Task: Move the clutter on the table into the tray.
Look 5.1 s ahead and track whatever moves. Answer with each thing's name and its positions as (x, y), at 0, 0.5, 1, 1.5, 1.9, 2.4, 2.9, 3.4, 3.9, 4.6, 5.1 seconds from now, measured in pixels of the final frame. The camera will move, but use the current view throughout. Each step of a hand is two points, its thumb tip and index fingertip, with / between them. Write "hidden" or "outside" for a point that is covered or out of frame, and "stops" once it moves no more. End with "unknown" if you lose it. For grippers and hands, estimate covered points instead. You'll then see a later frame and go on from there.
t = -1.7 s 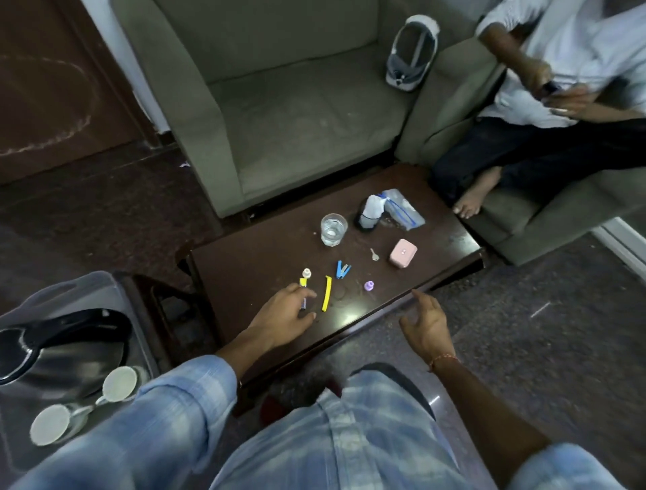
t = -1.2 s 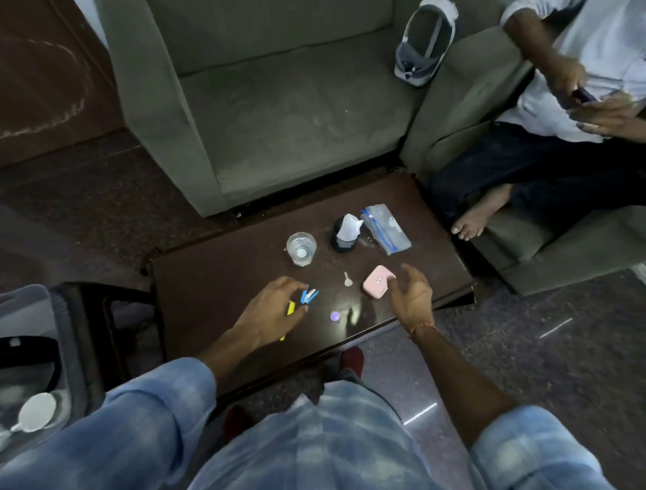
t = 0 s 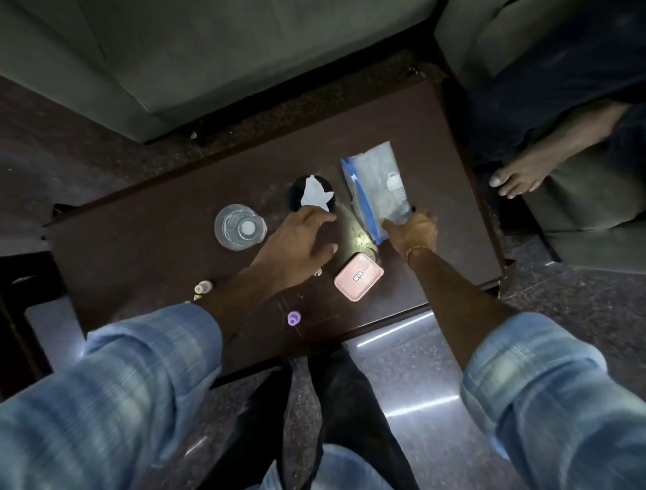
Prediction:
clear zip bag with blue seal: (376, 190) (381, 193) (113, 291) outside outside outside outside outside outside stops
left hand: (333, 244)/(333, 216) (308, 225)/(310, 192) outside outside outside outside outside outside outside outside outside
right hand: (383, 221)/(416, 212) (409, 217)/(416, 214) (132, 305)/(110, 302) outside outside outside outside outside outside (36, 463)/(44, 468) (154, 446)/(155, 435)

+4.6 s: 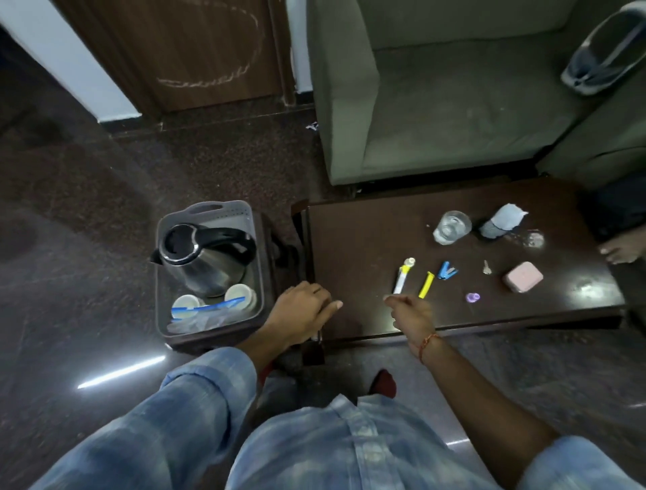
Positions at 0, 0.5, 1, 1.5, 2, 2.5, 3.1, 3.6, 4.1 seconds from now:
white and yellow utility cutter: (401, 280) (401, 280) (401, 280) (404, 276) (400, 278) (378, 242) (256, 205) (180, 186) (175, 214)
long yellow clip: (426, 285) (426, 285) (426, 285) (425, 288) (427, 292) (422, 267) (315, 228) (246, 196) (217, 203)
left hand: (341, 302)/(327, 305) (404, 299)/(389, 301) (417, 282)/(407, 282) (419, 281)/(404, 275) (404, 278)/(396, 275) (381, 244)/(371, 242) (246, 214)/(241, 213) (170, 192)/(166, 192) (166, 217)/(165, 216)
right hand: (385, 297)/(387, 302) (459, 303)/(453, 301) (449, 287)/(455, 287) (430, 278)/(431, 282) (427, 281)/(429, 289) (418, 256)/(424, 263) (303, 222)/(309, 223) (235, 188)/(235, 188) (211, 199)/(205, 201)

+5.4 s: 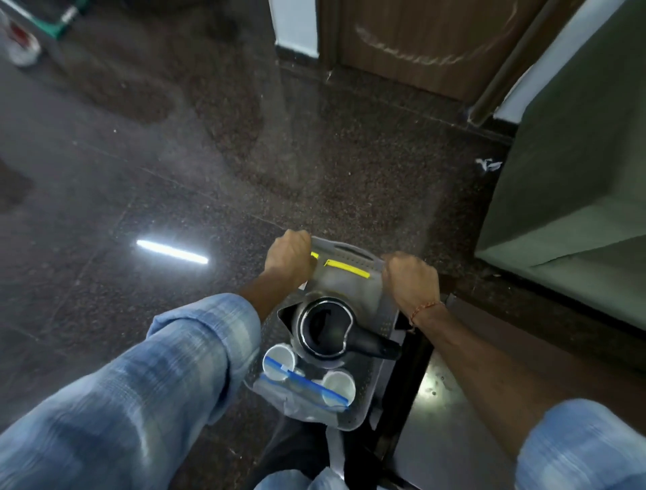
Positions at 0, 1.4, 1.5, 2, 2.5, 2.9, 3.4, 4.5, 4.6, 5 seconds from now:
small blue stapler: outside outside outside outside outside outside outside outside outside (341, 370)
small pink box: outside outside outside outside outside outside outside outside outside (496, 420)
left hand: (313, 256)/(301, 249) outside outside outside outside outside outside outside outside (332, 436)/(340, 386)
right hand: (393, 269)/(392, 270) outside outside outside outside outside outside outside outside (453, 452)/(500, 397)

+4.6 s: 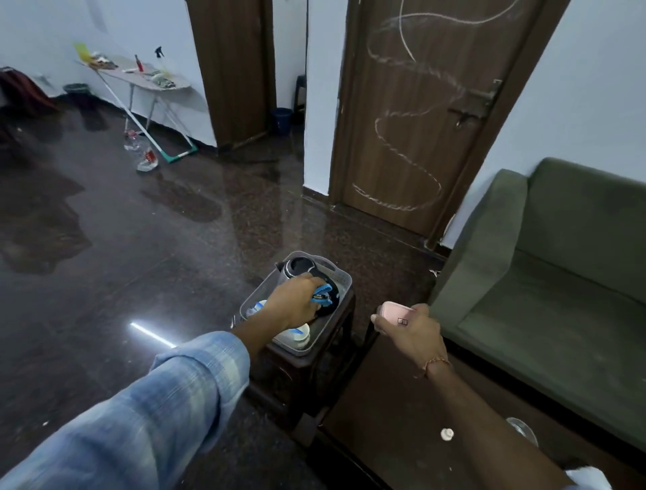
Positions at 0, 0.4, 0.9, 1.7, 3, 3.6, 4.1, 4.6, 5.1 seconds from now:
small blue stapler: (322, 294) (303, 255) (295, 245) (308, 279) hidden hidden (307, 278) stops
small pink box: (397, 314) (360, 262) (340, 256) (326, 283) stops
left hand: (317, 302)/(324, 282) (294, 256)/(301, 244) (289, 245)/(295, 236) (306, 273)/(300, 270) (407, 298)/(399, 294) (484, 408)/(486, 403) (478, 445)/(480, 436) (454, 448)/(461, 434) (452, 424)/(454, 428)
right hand: (373, 313)/(406, 313) (338, 256)/(368, 268) (321, 250)/(345, 262) (308, 270)/(338, 288) (436, 312)/(450, 325) (557, 480)/(560, 477) outside outside outside

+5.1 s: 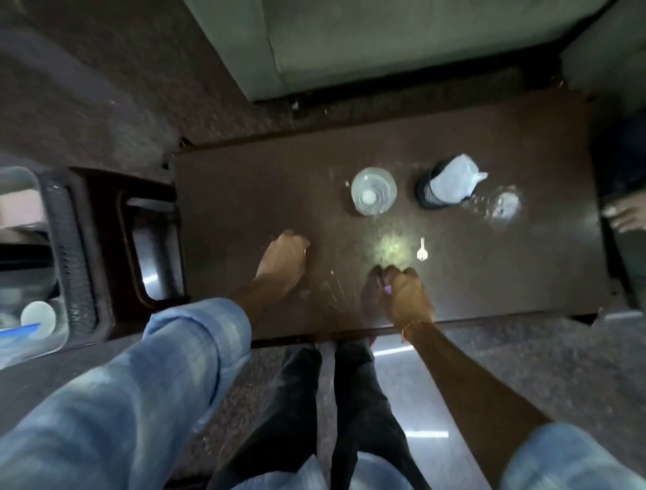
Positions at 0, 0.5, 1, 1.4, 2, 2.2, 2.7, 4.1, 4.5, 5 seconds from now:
tiny cream bottle: (305, 249) (141, 253) outside outside outside outside outside hidden hidden hidden
tiny purple bottle: (388, 289) (283, 267) outside outside outside outside outside hidden hidden hidden
left hand: (296, 250)/(304, 245) (102, 259)/(120, 247) outside outside outside outside outside (71, 312)/(84, 271) (229, 333)/(242, 296) (348, 304)/(355, 283)
right hand: (385, 287)/(388, 280) (283, 273)/(269, 278) outside outside outside outside outside (226, 329)/(232, 320) (384, 336)/(381, 330) (432, 267)/(432, 268)

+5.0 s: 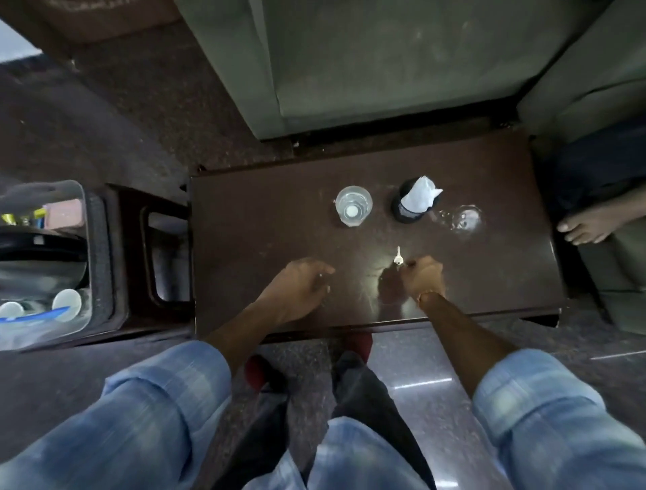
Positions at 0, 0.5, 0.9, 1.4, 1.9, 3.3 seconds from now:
small silver key: (399, 257) (399, 253) (396, 253) (353, 254) (146, 245) (33, 213)
left hand: (326, 286)/(333, 270) (333, 292)/(340, 278) (323, 293)/(328, 279) (220, 285)/(225, 266) (1, 320)/(10, 295) outside
right hand: (403, 265)/(404, 267) (399, 257)/(405, 262) (396, 256)/(408, 263) (349, 261)/(359, 264) (149, 253)/(145, 252) (36, 211)/(42, 214)

